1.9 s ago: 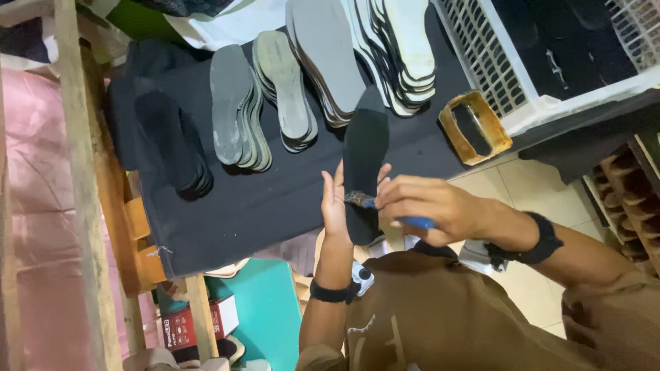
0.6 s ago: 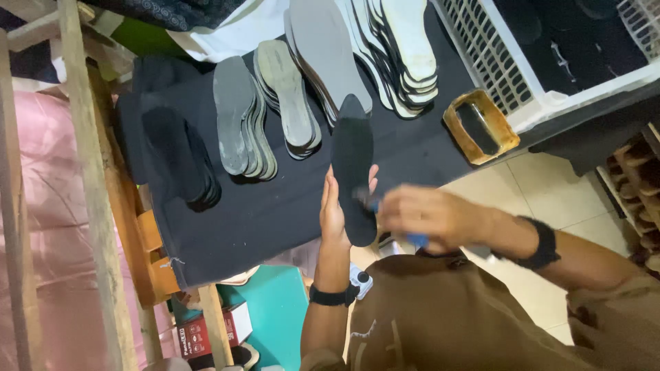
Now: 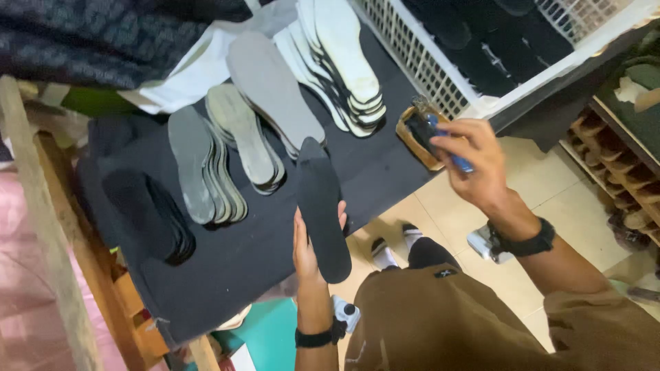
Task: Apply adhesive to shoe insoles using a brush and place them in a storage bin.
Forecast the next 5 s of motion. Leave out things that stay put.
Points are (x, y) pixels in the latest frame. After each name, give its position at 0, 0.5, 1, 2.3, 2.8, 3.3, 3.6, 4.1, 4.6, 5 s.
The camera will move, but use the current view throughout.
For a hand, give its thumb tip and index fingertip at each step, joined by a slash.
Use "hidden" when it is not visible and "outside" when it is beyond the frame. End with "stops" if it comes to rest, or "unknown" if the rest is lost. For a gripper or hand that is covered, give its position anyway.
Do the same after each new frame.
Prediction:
blue-handled glue brush: (443, 141) (419, 144) (437, 136) stops
black insole: (322, 209) (336, 221) (377, 208) outside (581, 11) outside (482, 24) (463, 57) (489, 38) (489, 38)
left hand: (298, 218)/(306, 195) (308, 228)/(321, 206) (348, 214)/(358, 194) (525, 148)/(531, 135) (451, 178)/(453, 165) (411, 198)/(413, 187) (409, 200)/(411, 188) (413, 197)/(415, 186) (421, 197)/(420, 186) (442, 213)/(439, 203)
right hand: (441, 149)/(437, 137) (426, 174)/(410, 152) (436, 187)/(435, 156) outside unknown

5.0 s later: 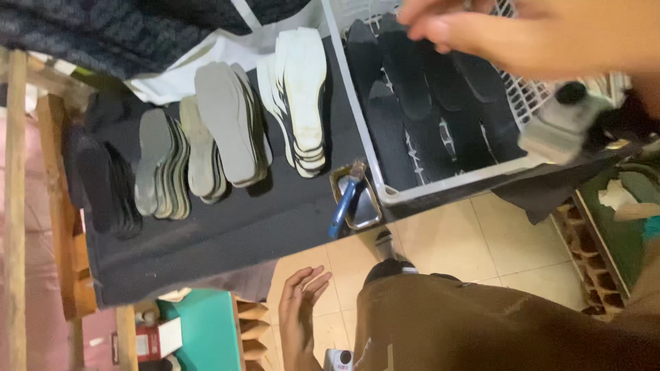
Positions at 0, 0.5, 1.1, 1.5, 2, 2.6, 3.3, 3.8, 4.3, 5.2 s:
blue-handled glue brush: (345, 201) (345, 201) (345, 201) (345, 201) (345, 201) (345, 201) (345, 201) (345, 201) (345, 201) (369, 182)
black insole: (95, 183) (95, 183) (95, 183) (95, 183) (95, 183) (80, 178) (64, 181) (71, 195) (166, 235) (301, 229)
left hand: (299, 285)/(311, 270) (322, 300)/(327, 288) (220, 350)/(230, 334) (116, 344)/(126, 335) (69, 226)/(57, 222) (89, 199)/(63, 196) (77, 211)/(45, 208) (76, 259)/(54, 244) (157, 285)/(159, 267) (265, 226)/(308, 207)
right hand: (434, 24)/(412, 16) (485, 242)/(466, 221) (285, 284)/(278, 270) (129, 280)/(125, 271) (42, 263)/(41, 254) (71, 167)/(72, 156) (72, 175)/(76, 165) (65, 217)/(63, 195) (164, 251)/(167, 229) (360, 231)/(338, 210)

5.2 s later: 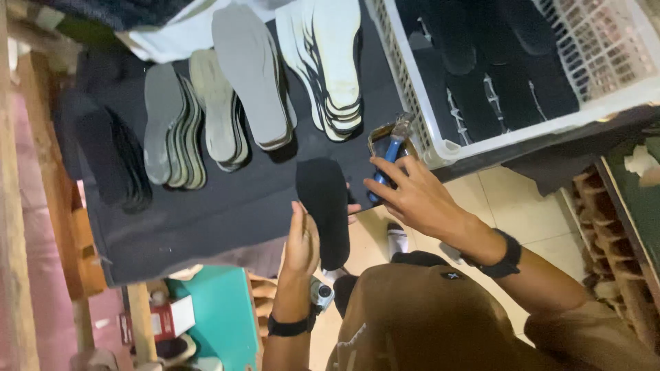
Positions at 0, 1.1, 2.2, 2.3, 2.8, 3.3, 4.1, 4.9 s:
blue-handled glue brush: (389, 160) (417, 174) (394, 172) (400, 172) (402, 188) (396, 204) (299, 265) (297, 260)
black insole: (326, 204) (326, 217) (291, 198) (294, 195) (302, 193) (301, 202) (265, 205) (265, 203)
left hand: (295, 200)/(335, 182) (301, 220)/(333, 197) (270, 197)/(298, 183) (272, 195)/(301, 182) (281, 193)/(314, 181) (276, 193)/(325, 196) (231, 188)/(281, 173) (232, 189)/(281, 174)
right hand: (388, 206)/(369, 184) (415, 196)/(421, 187) (383, 181)/(387, 176) (392, 179)/(400, 173) (393, 196)/(404, 193) (387, 211)/(396, 202) (290, 287)/(283, 274) (288, 290)/(282, 270)

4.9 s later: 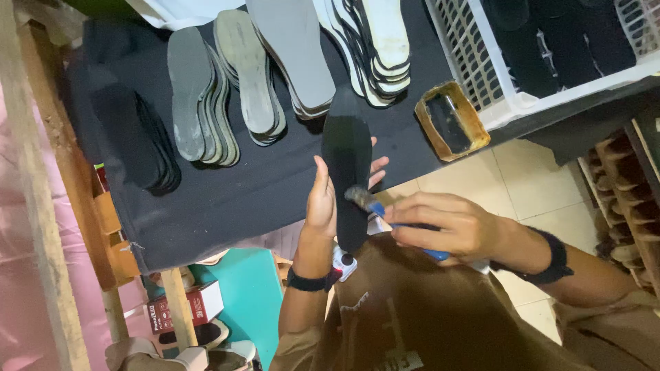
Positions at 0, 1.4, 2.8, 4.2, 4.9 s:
blue-handled glue brush: (397, 223) (417, 160) (423, 192) (429, 255) (421, 256)
black insole: (348, 168) (355, 180) (361, 191) (352, 156) (338, 171)
left hand: (314, 154)/(361, 135) (324, 163)/(370, 153) (329, 179)/(370, 168) (330, 166)/(372, 145) (321, 186)/(349, 162)
right hand: (408, 251)/(401, 229) (417, 173)/(419, 158) (419, 205)/(423, 196) (433, 273)/(430, 266) (427, 269)/(428, 261)

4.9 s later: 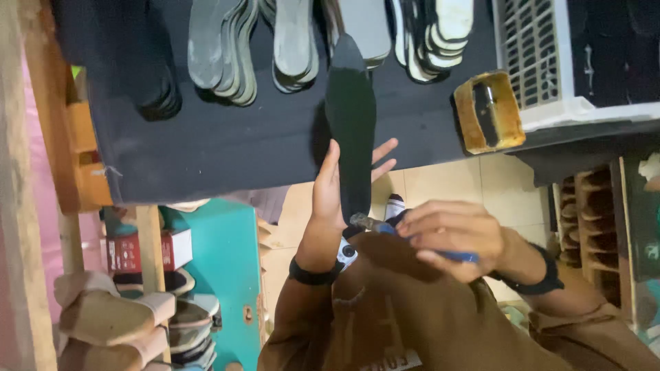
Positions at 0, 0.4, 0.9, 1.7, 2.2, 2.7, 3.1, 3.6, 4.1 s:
blue-handled glue brush: (412, 238) (457, 176) (531, 225) (596, 228) (659, 231) outside (651, 225) outside (575, 153)
black insole: (352, 129) (399, 126) (478, 127) (534, 147) (592, 137) (604, 119) (591, 119) (487, 168) (432, 182)
left hand: (329, 138)/(366, 123) (372, 141)/(414, 139) (447, 141)/(492, 126) (508, 160)/(547, 142) (568, 150)/(611, 132) (572, 131)/(620, 109) (567, 129)/(609, 109) (470, 180)/(487, 151) (409, 189)/(434, 168)
right hand: (415, 253)/(419, 245) (473, 183)/(479, 175) (564, 245)/(577, 232) outside outside outside outside outside (602, 173)/(612, 159)

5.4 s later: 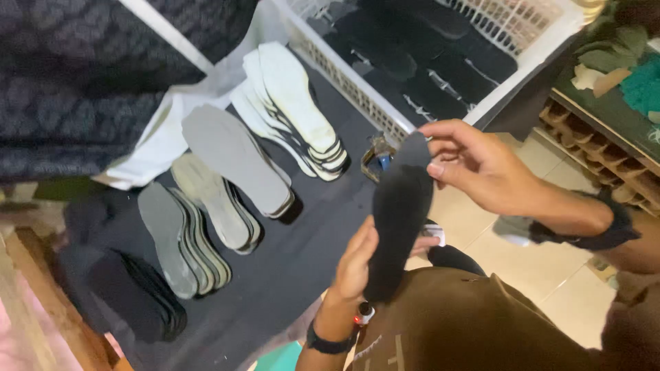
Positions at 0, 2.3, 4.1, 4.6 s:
black insole: (399, 214) (450, 50) (459, 47) hidden
left hand: (371, 226)/(398, 207) (403, 209)/(400, 194) (374, 240)/(372, 225) (286, 367)/(285, 348)
right hand: (437, 168)/(421, 130) (406, 6)/(406, 25) outside (293, 194)/(280, 190)

